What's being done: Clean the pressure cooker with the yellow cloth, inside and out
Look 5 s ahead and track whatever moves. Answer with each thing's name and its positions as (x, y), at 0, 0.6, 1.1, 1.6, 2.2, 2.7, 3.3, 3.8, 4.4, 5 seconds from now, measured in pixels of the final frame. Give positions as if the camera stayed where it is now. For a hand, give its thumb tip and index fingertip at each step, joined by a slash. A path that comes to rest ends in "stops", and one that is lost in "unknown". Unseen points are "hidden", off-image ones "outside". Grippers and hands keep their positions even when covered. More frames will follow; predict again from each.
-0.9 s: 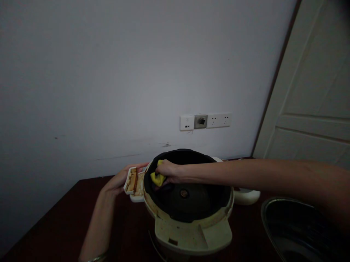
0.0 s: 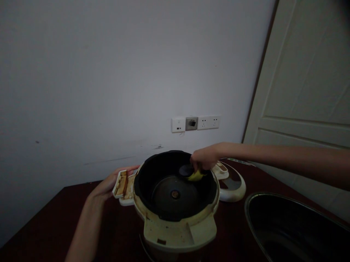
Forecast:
yellow and grey cloth: (193, 172) (170, 156) (193, 201) (150, 168) (163, 214) (210, 171) (151, 143) (170, 154) (200, 159) (201, 162)
right hand: (205, 167)/(199, 176) (182, 157)/(182, 157) (176, 211)/(176, 214) (147, 160)/(147, 162) (162, 226)/(149, 218) (211, 179)/(206, 178) (167, 149)/(148, 145) (183, 158)/(166, 159) (211, 158)/(191, 160) (202, 168)/(197, 168)

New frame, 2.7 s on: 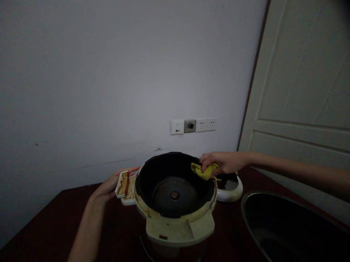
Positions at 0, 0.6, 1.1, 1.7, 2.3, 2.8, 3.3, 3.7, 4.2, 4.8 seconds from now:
yellow and grey cloth: (208, 171) (151, 145) (169, 156) (199, 160) (200, 163) (205, 182) (153, 155) (157, 162) (155, 171) (151, 181)
left hand: (137, 175)/(145, 169) (138, 175)/(144, 170) (137, 174)/(144, 170) (137, 174)/(145, 169) (136, 176)/(143, 168) (133, 176)/(141, 172) (120, 209)/(134, 181) (119, 212)/(134, 181) (121, 209)/(133, 185) (118, 211)/(130, 188)
right hand: (209, 178)/(204, 177) (167, 151)/(149, 146) (182, 159)/(165, 161) (208, 159)/(190, 161) (201, 168)/(196, 168) (200, 183)/(200, 185) (147, 159)/(146, 152) (145, 163)/(144, 162) (130, 181)/(131, 180) (128, 191)/(125, 191)

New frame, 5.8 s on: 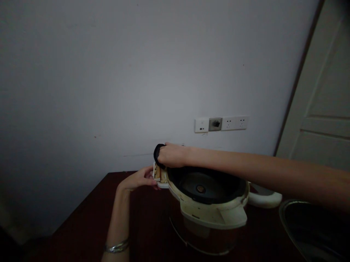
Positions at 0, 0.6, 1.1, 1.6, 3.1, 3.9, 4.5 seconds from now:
yellow and grey cloth: (159, 156) (167, 184) (163, 177) (195, 209) (225, 213) (265, 203) (300, 205)
left hand: (157, 184)/(163, 174) (158, 185)/(164, 172) (158, 184)/(166, 172) (159, 184)/(166, 171) (159, 181)/(164, 171) (159, 182)/(165, 169) (160, 182)/(166, 167)
right hand: (164, 163)/(163, 164) (169, 182)/(161, 190) (170, 189)/(168, 189) (217, 227)/(216, 232) (266, 235)/(250, 235) (289, 216)/(257, 213) (290, 193)/(253, 191)

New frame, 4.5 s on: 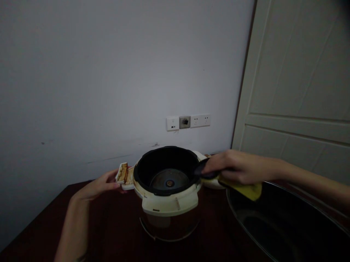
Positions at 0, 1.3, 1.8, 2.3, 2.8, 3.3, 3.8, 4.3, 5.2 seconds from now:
yellow and grey cloth: (228, 182) hidden (229, 181) (203, 173) (178, 135) (154, 150) (180, 145) (200, 149) (221, 168)
left hand: (122, 185)/(133, 169) (122, 188)/(134, 174) (123, 189)/(133, 177) (123, 189)/(133, 177) (128, 176)/(133, 170) (132, 168)/(137, 164) stops

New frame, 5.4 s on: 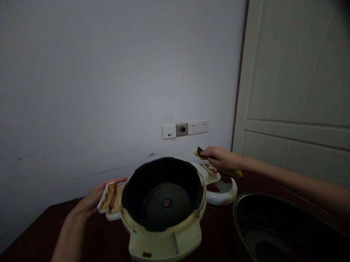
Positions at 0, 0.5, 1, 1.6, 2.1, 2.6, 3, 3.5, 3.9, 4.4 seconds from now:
yellow and grey cloth: (220, 167) (208, 178) (176, 177) (145, 175) (140, 191) (135, 188) (139, 203) (134, 189) (135, 202) (138, 209)
left hand: (123, 188)/(130, 181) (122, 190)/(131, 181) (121, 191)/(129, 182) (99, 223)/(117, 198) (101, 226)/(115, 205) (100, 228)/(114, 206) (98, 230)/(117, 204) (94, 231)/(118, 191) (99, 224)/(117, 195) (101, 224)/(117, 196)
right hand: (207, 160)/(203, 165) (218, 198)/(203, 197) unknown

